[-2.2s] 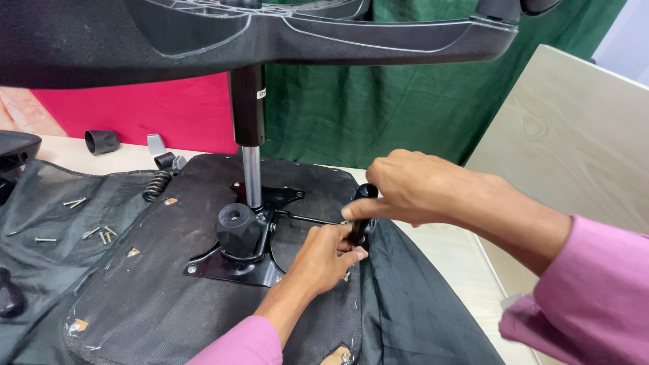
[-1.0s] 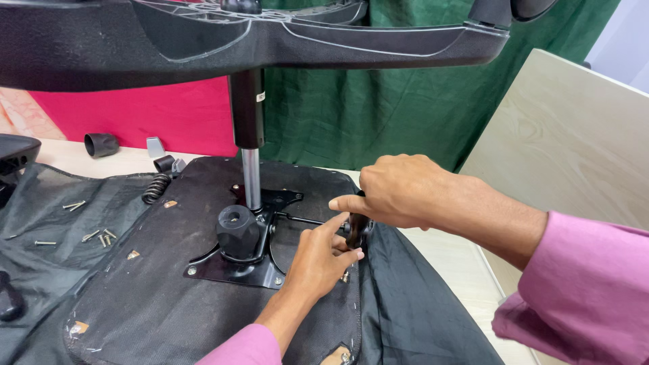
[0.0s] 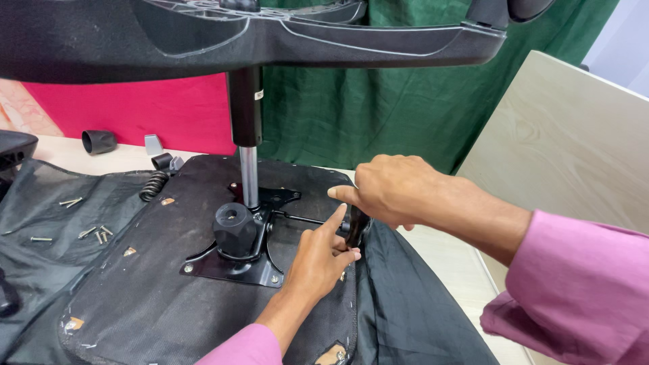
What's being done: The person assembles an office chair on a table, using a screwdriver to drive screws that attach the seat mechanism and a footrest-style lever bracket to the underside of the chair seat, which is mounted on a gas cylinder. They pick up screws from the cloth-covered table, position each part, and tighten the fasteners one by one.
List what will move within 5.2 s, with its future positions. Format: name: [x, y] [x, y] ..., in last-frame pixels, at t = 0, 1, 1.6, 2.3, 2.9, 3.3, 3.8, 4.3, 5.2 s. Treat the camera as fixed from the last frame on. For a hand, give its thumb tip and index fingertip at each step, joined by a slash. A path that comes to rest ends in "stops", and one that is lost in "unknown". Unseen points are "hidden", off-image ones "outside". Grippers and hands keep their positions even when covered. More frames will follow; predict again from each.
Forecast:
black-handled screwdriver: [356, 229] [355, 222] [345, 236] [342, 230] [345, 228] [349, 231] [358, 232] [349, 233] [355, 238]
left hand: [357, 252]/[346, 202] [350, 254]/[353, 203] [352, 252]/[349, 217] [352, 258]/[340, 199] [353, 256]/[338, 200] [350, 256]/[335, 192] [348, 263]/[333, 203] [347, 259]/[334, 203] [351, 262]/[336, 194]
right hand: [350, 195]/[393, 211] [359, 216]/[354, 202] [347, 238]/[328, 222] [361, 215]/[349, 204] [326, 234]/[318, 210] [342, 222]/[339, 206] [344, 208]/[389, 201] [326, 231]/[333, 194] [334, 230]/[327, 197]

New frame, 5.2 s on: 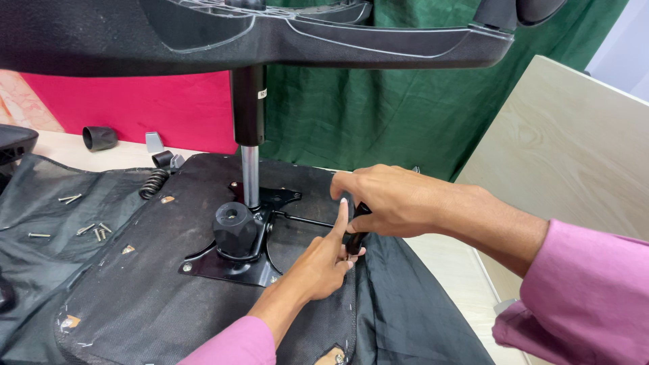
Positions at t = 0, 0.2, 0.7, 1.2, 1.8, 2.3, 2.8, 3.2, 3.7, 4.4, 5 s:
black-handled screwdriver: [355, 237] [355, 234] [353, 238] [353, 237] [353, 239] [354, 238] [348, 238] [353, 244] [348, 238] [351, 235] [348, 253]
left hand: [350, 262]/[336, 194] [352, 259]/[332, 202] [349, 263]/[333, 199] [346, 265]/[334, 205] [353, 263]/[337, 201] [354, 265]/[348, 234] [349, 262]/[350, 232] [348, 266]/[363, 238] [355, 263]/[346, 260] [352, 262]/[352, 256] [351, 268]/[349, 265]
right hand: [335, 229]/[328, 196] [346, 220]/[364, 201] [347, 231]/[371, 209] [346, 222]/[368, 202] [348, 227]/[375, 214] [340, 213]/[389, 223] [336, 235]/[370, 211] [345, 229]/[389, 239] [355, 238]/[359, 224] [349, 219]/[393, 224] [334, 223]/[382, 246]

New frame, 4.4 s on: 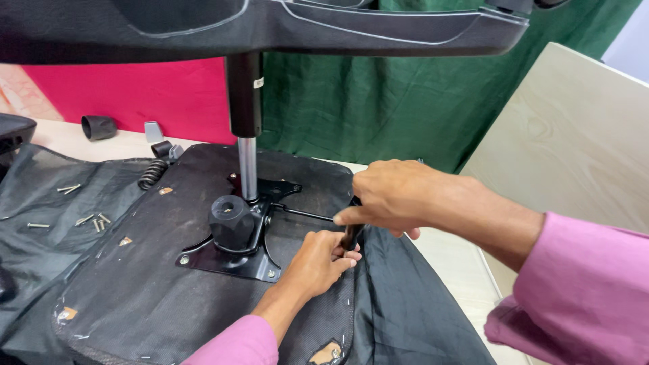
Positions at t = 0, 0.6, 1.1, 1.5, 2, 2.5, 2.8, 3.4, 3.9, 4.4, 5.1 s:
black-handled screwdriver: [352, 234] [348, 252] [346, 260] [260, 265] [127, 248] [73, 236] [81, 232] [95, 236] [170, 245] [265, 237] [395, 156]
silver screw: [86, 218] [86, 218] [86, 218] [86, 218] [86, 218] [86, 218] [86, 216] [68, 217] [60, 235] [205, 257] [336, 192]
left hand: [353, 260]/[353, 255] [352, 267]/[350, 263] [326, 274]/[325, 265] [241, 281]/[244, 270] [121, 250]/[126, 232] [93, 224]/[83, 216] [100, 224]/[95, 222] [84, 223]/[78, 223] [94, 228]/[90, 229] [219, 251]/[217, 246] [340, 198]/[333, 193]
right hand: [350, 217]/[395, 224] [334, 221]/[381, 246] [368, 238]/[397, 266] [242, 288]/[266, 249] [77, 258]/[100, 237] [50, 252]/[79, 226] [59, 247]/[87, 224] [70, 248]/[101, 231] [158, 244]/[175, 241] [245, 237]/[262, 240] [386, 155]/[396, 152]

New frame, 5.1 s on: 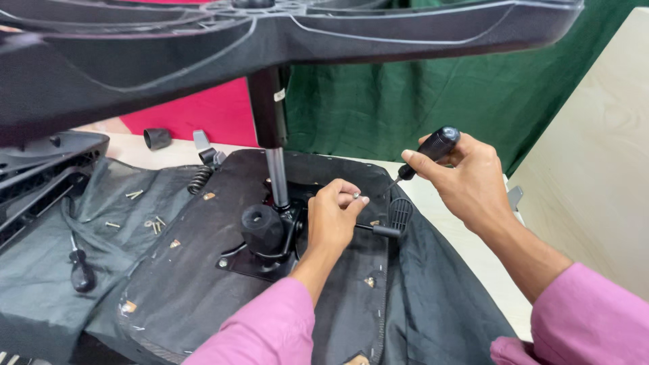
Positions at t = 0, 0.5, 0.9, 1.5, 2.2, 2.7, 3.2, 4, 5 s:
black-handled screwdriver: [421, 159] [436, 159] [435, 155] [433, 153] [403, 161] [401, 161] [401, 165] stops
silver screw: [358, 197] [385, 213] stops
left hand: [365, 201]/[358, 196] [381, 219]/[381, 208] [380, 220]/[381, 211] [379, 223]/[382, 214] [382, 227]/[382, 217] [383, 228]/[381, 216] [380, 225]/[380, 212] [386, 219]/[381, 210] [385, 221]/[381, 213]
right hand: [410, 158]/[423, 154] [429, 154]/[453, 123] [432, 146]/[455, 120] [430, 144]/[451, 118] [395, 159]/[405, 122] [392, 159]/[402, 122] [393, 141]/[404, 127] [378, 154]/[421, 151] [388, 145]/[436, 159]

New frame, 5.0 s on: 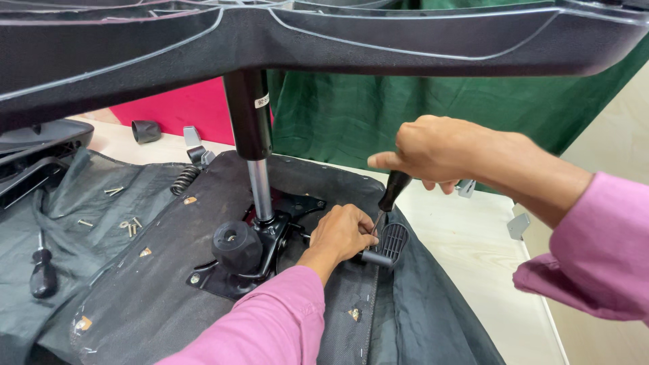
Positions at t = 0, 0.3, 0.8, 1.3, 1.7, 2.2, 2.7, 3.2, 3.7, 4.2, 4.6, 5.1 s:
black-handled screwdriver: [392, 192] [386, 195] [391, 193] [386, 197] [390, 199] [381, 198] [384, 200] [390, 201] [385, 193] [392, 200] [392, 203] [384, 200]
right hand: [380, 163]/[434, 182] [377, 163]/[431, 183] [390, 183]/[403, 183] [376, 167]/[433, 186] [375, 172]/[418, 181] [379, 193]/[398, 187] [380, 168]/[429, 192] [368, 191]/[378, 155] [380, 179]/[395, 174] [375, 176]/[401, 180] [384, 203]/[399, 174] [386, 192]/[387, 182]

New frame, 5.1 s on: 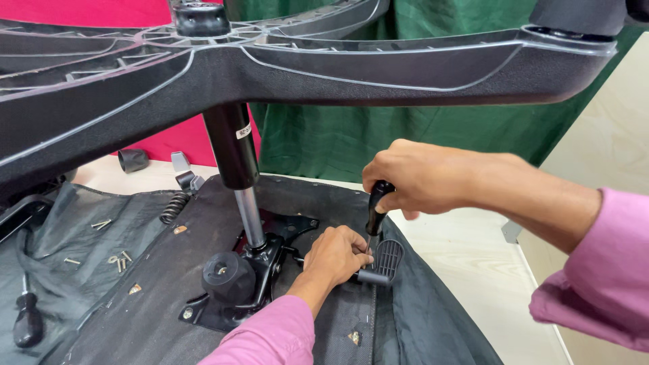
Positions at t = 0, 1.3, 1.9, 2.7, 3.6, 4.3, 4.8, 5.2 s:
right hand: [376, 209]/[378, 198] [367, 203]/[366, 191] [351, 197]/[396, 193] [372, 211]/[399, 197] [362, 216]/[355, 174] [365, 206]/[365, 189] [367, 191]/[406, 197] [362, 190]/[412, 194]

